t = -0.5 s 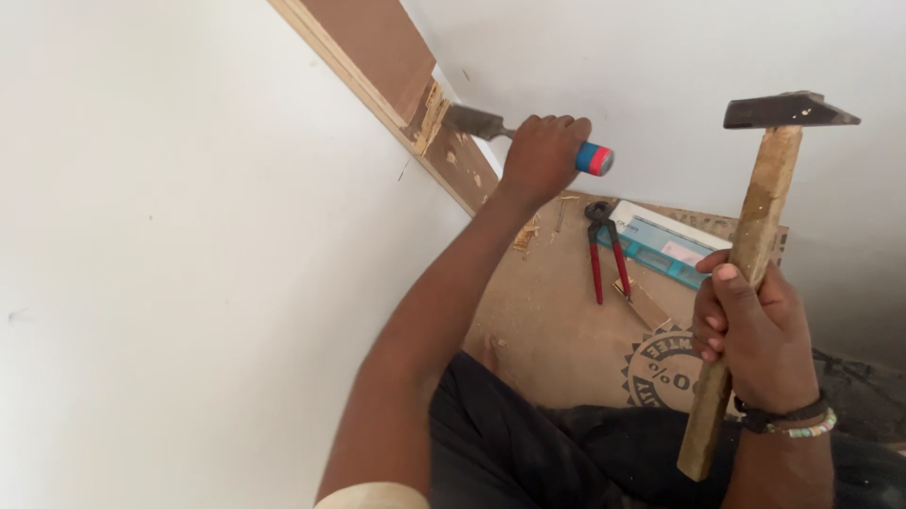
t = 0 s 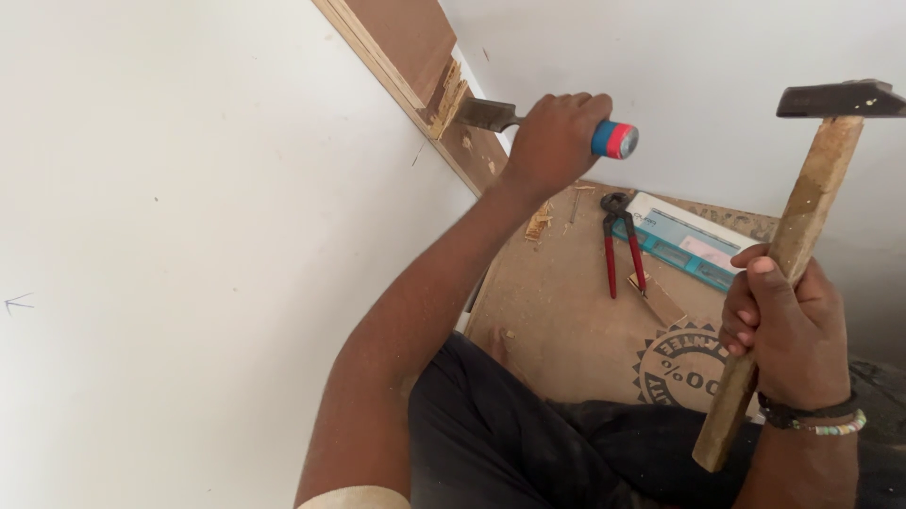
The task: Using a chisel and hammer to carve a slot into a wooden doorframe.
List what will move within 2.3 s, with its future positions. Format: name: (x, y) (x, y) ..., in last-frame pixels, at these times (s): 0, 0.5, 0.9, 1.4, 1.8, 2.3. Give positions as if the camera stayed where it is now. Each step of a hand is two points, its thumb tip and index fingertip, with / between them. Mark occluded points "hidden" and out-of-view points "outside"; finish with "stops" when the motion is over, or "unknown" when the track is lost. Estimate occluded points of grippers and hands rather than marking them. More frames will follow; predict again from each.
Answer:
chisel with blue and red handle: (545, 127) (541, 108) (543, 106) (534, 115) stops
hammer with wooden handle: (804, 219) (779, 228) (764, 223) (743, 204) (660, 216) (678, 283)
left hand: (598, 134)/(598, 121) (595, 113)/(592, 97) (605, 113)/(597, 89) (593, 122)/(590, 111) (598, 113)/(580, 95) (597, 109)/(575, 98)
right hand: (761, 257)/(740, 267) (743, 270)/(737, 255) (733, 271)/(722, 251) (688, 274)/(686, 240) (608, 270)/(616, 251) (693, 285)/(677, 280)

